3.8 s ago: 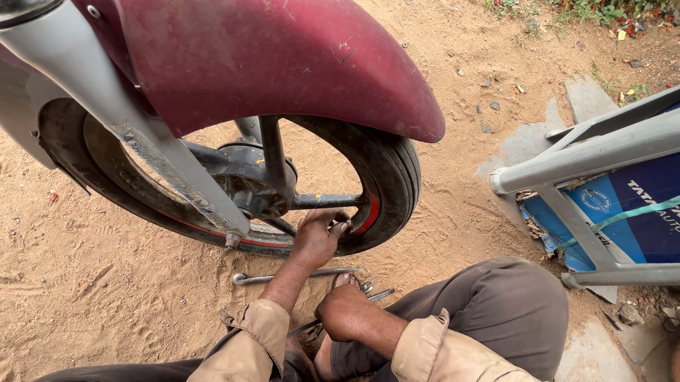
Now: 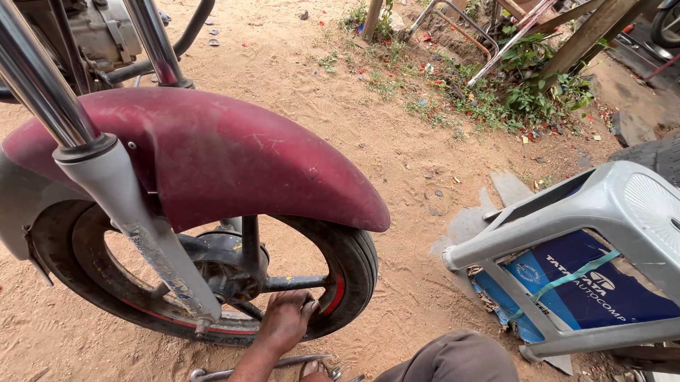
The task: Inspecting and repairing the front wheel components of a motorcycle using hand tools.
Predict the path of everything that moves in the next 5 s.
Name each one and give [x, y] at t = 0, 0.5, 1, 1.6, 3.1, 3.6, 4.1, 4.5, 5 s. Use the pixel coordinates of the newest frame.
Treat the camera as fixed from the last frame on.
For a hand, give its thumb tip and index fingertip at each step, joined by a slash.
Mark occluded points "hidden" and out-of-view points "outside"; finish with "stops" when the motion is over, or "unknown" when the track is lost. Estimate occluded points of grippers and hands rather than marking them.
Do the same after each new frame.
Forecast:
left hand: [315, 305]/[307, 300] [316, 303]/[312, 292] [319, 301]/[317, 296] [318, 304]/[316, 296] [319, 303]/[321, 299] [309, 306]/[315, 304] [308, 304]/[317, 295] [303, 310]/[314, 301] [289, 322]/[274, 314]

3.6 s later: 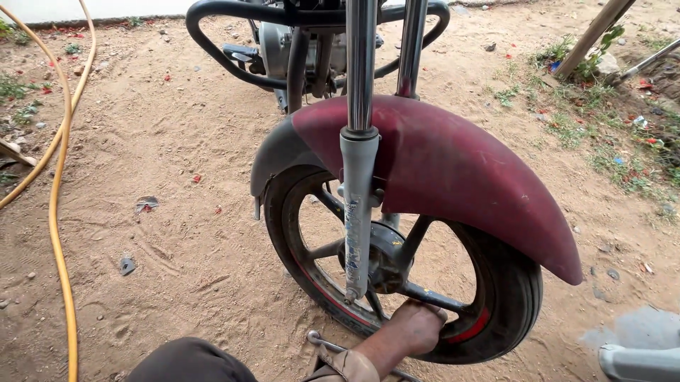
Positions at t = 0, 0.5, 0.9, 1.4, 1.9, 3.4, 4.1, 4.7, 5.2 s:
bunch of metal tire levers and hand tools: hidden hidden hidden hidden [383, 365] [338, 338] [337, 333] stops
left hand: [426, 328]/[432, 330] [427, 326]/[437, 322] [420, 329]/[432, 326] [401, 333]/[388, 319] [370, 315]/[350, 317] [329, 297]/[338, 302] [332, 294]/[340, 303] [329, 294]/[335, 303] [328, 296]/[335, 305]

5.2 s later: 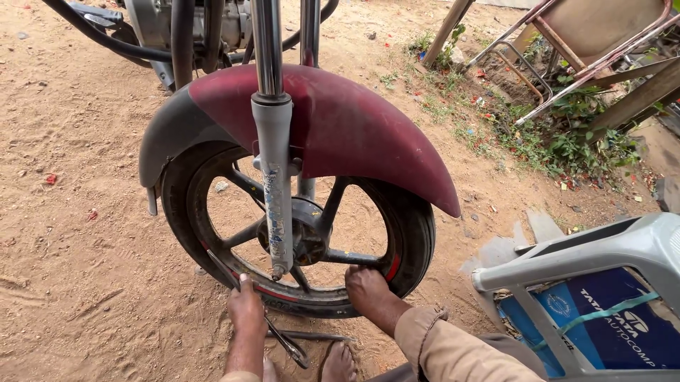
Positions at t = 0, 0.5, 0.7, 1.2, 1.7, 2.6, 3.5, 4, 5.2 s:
bunch of metal tire levers and hand tools: [258, 312] [257, 310] [259, 308] [258, 310] [258, 310] [261, 314] [316, 338] [316, 360] [317, 361]
left hand: [246, 280]/[254, 287] [245, 277]/[255, 286] [247, 279]/[256, 284] [246, 281]/[254, 284] [243, 277]/[253, 286] [247, 276]/[259, 284] [308, 282]/[280, 271] [348, 267]/[342, 287] [353, 278]/[350, 276]
right hand: [358, 284]/[360, 272] [357, 286]/[358, 274] [358, 284]/[358, 266] [358, 286]/[359, 268] [360, 290]/[360, 278] [352, 298]/[352, 286] [325, 358]/[323, 355] [327, 377]/[328, 379] [331, 377]/[333, 379]

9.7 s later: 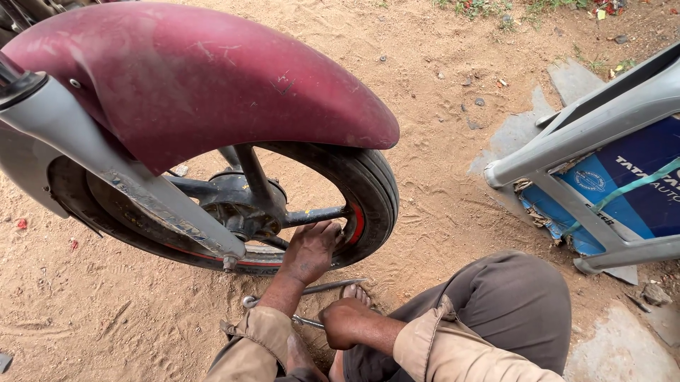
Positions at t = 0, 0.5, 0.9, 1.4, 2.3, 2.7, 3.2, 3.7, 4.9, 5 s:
bunch of metal tire levers and hand tools: [320, 326] [320, 326] [320, 325] [319, 325] [319, 323] [319, 323] [319, 324] [319, 324] [334, 310] [340, 299]
right hand: [344, 337]/[339, 333] [345, 337]/[342, 335] [343, 338]/[336, 331] [342, 338]/[337, 333] [343, 336]/[339, 330] [343, 337]/[339, 333] [343, 336]/[338, 330] [342, 335]/[338, 331] [352, 315]/[350, 315] [358, 308]/[355, 306]

